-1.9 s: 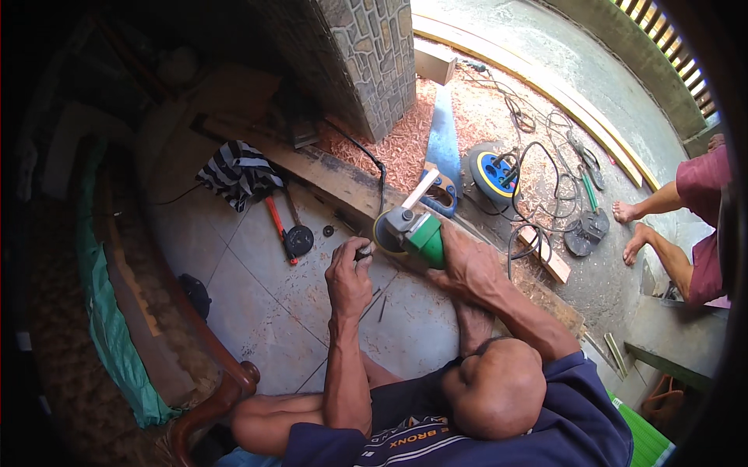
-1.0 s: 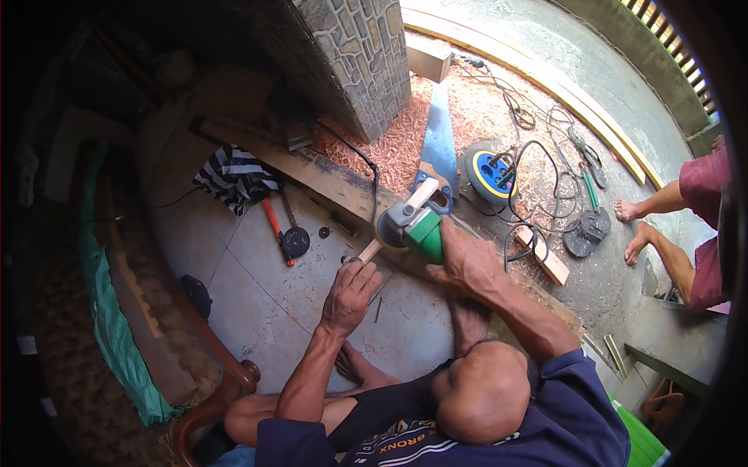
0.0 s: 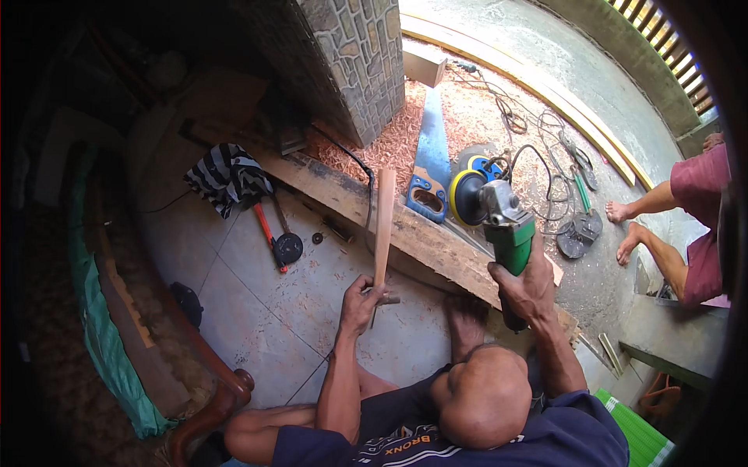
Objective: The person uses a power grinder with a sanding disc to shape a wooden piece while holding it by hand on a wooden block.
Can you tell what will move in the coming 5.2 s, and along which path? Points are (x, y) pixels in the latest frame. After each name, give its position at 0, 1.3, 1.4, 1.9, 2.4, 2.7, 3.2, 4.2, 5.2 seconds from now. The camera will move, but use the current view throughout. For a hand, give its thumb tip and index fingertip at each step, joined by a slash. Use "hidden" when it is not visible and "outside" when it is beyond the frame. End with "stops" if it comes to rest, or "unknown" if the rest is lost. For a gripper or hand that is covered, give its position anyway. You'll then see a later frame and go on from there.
green angle grinder with sanding disc: (507, 231) (434, 271) (455, 241) (450, 260) (454, 260) (444, 279) (468, 240) (458, 269) (442, 270)
hammer with pale wooden handle: (383, 237) (377, 275) (388, 265) (391, 267) (392, 271) (384, 282) (401, 269) (395, 278) (386, 283)
left hand: (384, 284)/(382, 284) (362, 295)/(359, 287) (363, 297)/(360, 290) (364, 300)/(362, 290) (368, 309)/(368, 295) (369, 311)/(370, 297) (370, 315)/(374, 300) (367, 321)/(376, 305) (369, 316)/(367, 305)
right hand: (495, 267)/(522, 225) (448, 301)/(461, 253) (454, 287)/(471, 241) (454, 296)/(476, 248) (458, 303)/(476, 253) (457, 310)/(470, 262) (471, 286)/(489, 241) (472, 306)/(486, 260) (456, 303)/(474, 254)

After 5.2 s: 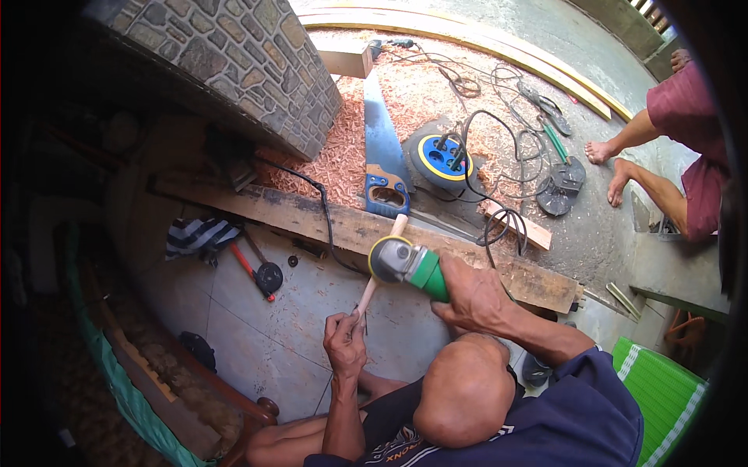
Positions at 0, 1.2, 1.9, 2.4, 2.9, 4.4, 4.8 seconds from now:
green angle grinder with sanding disc: (418, 266) (418, 252) (419, 239) (408, 244) (424, 222) (367, 282) (397, 227)
hammer with pale wooden handle: (370, 287) (369, 277) (362, 271) (358, 274) (351, 270) (349, 246) (330, 272)
left hand: (361, 323)/(357, 313) (350, 312)/(351, 307) (335, 309)/(347, 307) (338, 308)/(351, 306) (339, 318)/(358, 314) (280, 319)/(310, 320) (278, 317)/(306, 317)
right hand: (440, 296)/(448, 242) (432, 291)/(442, 240) (427, 288)/(439, 236) (423, 284)/(430, 229) (435, 257)/(446, 205) (395, 309)/(385, 260) (417, 266)/(425, 218)

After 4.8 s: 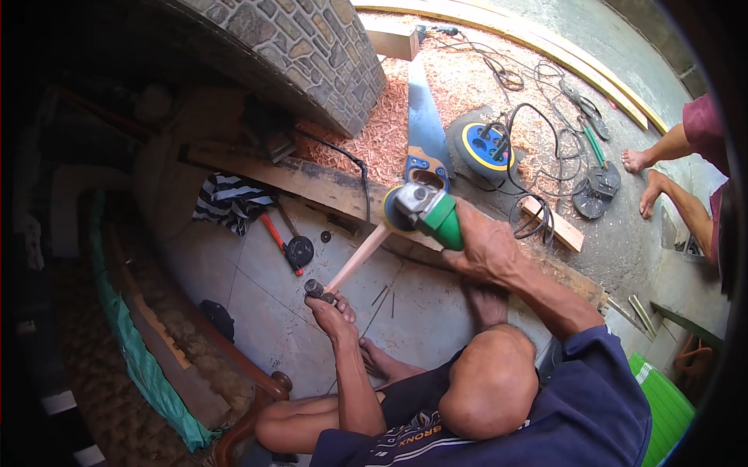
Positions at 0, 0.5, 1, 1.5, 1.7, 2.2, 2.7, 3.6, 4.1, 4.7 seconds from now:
green angle grinder with sanding disc: (434, 212) (447, 212) (437, 216) (428, 219) (443, 208) (459, 202) (467, 192) (424, 225) (416, 235) (461, 221)
hammer with pale wooden handle: (361, 253) (365, 249) (363, 251) (361, 253) (366, 251) (373, 251) (376, 249) (357, 253) (355, 253) (335, 234)
left hand: (304, 294)/(332, 297) (297, 286)/(323, 285) (302, 282)/(325, 287) (302, 277)/(326, 283) (303, 278)/(327, 284) (312, 280)/(328, 285) (317, 283)/(332, 288) (304, 281)/(328, 287) (289, 283)/(328, 288) (313, 267)/(297, 282)
right hand: (450, 253)/(461, 206) (460, 255)/(472, 216) (454, 256)/(463, 216) (446, 257)/(458, 216) (457, 247)/(470, 210) (469, 240)/(481, 204) (473, 232)/(487, 196) (442, 262)/(449, 222) (435, 270)/(439, 225) (469, 266)/(477, 203)

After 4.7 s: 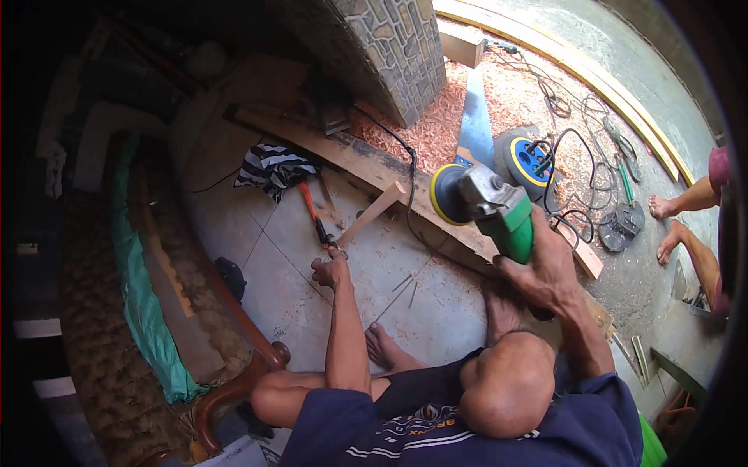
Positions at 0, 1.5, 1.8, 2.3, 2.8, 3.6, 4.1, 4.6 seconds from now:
green angle grinder with sanding disc: (503, 217) (464, 234) (509, 216) (499, 221) (497, 219) (542, 217) (549, 224) (547, 231)
hammer with pale wooden handle: (367, 217) (390, 225) (416, 213) (405, 219) (406, 224) (395, 228) (432, 201) (431, 246)
orange-handled hand tool: (313, 214) (335, 194) stops
left hand: (338, 245)/(319, 256) (374, 231)/(361, 220) (372, 230)/(361, 219) (361, 242)/(347, 227) (366, 252)/(364, 232) (340, 205)/(320, 192) (438, 212)/(425, 180) (434, 279)/(426, 266)
right hand: (503, 261)/(520, 204) (471, 277)/(487, 228) (503, 255)/(522, 218) (497, 257)/(514, 219) (495, 257)/(509, 217) (539, 255)/(547, 217) (538, 257)/(549, 221) (535, 263)/(546, 232)

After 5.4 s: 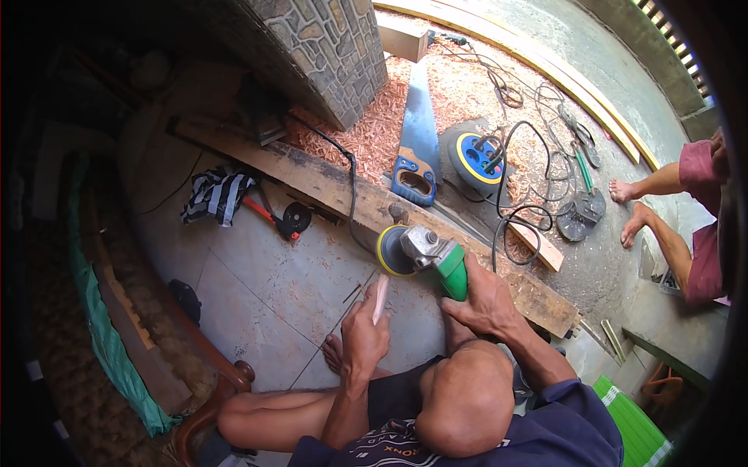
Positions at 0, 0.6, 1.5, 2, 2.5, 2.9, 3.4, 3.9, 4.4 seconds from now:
green angle grinder with sanding disc: (444, 259) (465, 258) (467, 222) (459, 228) (464, 217) (463, 217) (453, 238) (470, 234) (460, 227)
hammer with pale wooden handle: (383, 284) (372, 269) (368, 264) (367, 260) (367, 256) (369, 263) (349, 260) stops
left hand: (386, 315)/(375, 280) (375, 308)/(363, 281) (350, 298)/(346, 282) (337, 298)/(338, 285) (340, 299)/(337, 283) (342, 301)/(340, 287) (324, 289)/(323, 270) stops
right hand: (446, 304)/(457, 252) (464, 299)/(478, 255) (472, 263)/(483, 219) (475, 269)/(486, 210) (472, 265)/(485, 211) (478, 260)/(488, 204) (472, 278)/(483, 215) (479, 274)/(493, 235) (468, 264)/(474, 231)

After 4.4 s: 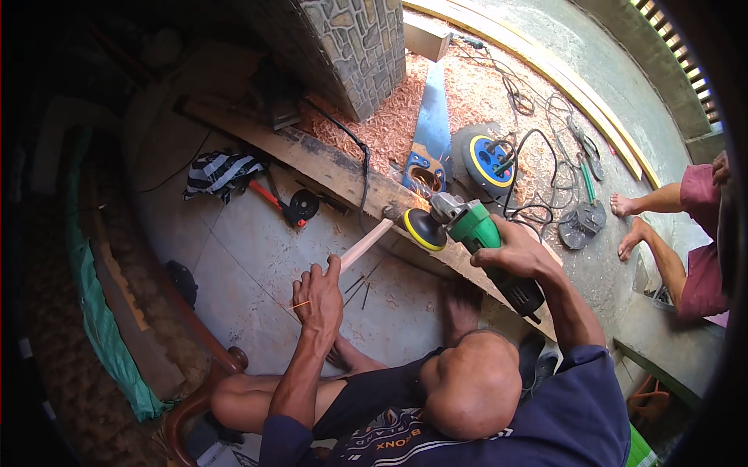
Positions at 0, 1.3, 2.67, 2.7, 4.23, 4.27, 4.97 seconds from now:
green angle grinder with sanding disc: (470, 225) (464, 223) (461, 228) (460, 226) (435, 232) (433, 237) (441, 251)
hammer with pale wooden handle: (355, 252) (382, 255) (407, 254) (403, 254) (370, 182) stops
left hand: (329, 280)/(331, 261) (380, 302)/(369, 290) (421, 295)/(403, 281) (416, 295)/(399, 281) (343, 167)/(349, 167) (346, 166)/(352, 165) (339, 172)/(351, 158)
right hand: (476, 261)/(483, 231) (464, 244)/(459, 238) (462, 242)/(457, 241) (461, 241)/(456, 240) (469, 259)/(462, 206) (468, 261)/(460, 211) (475, 264)/(450, 228)

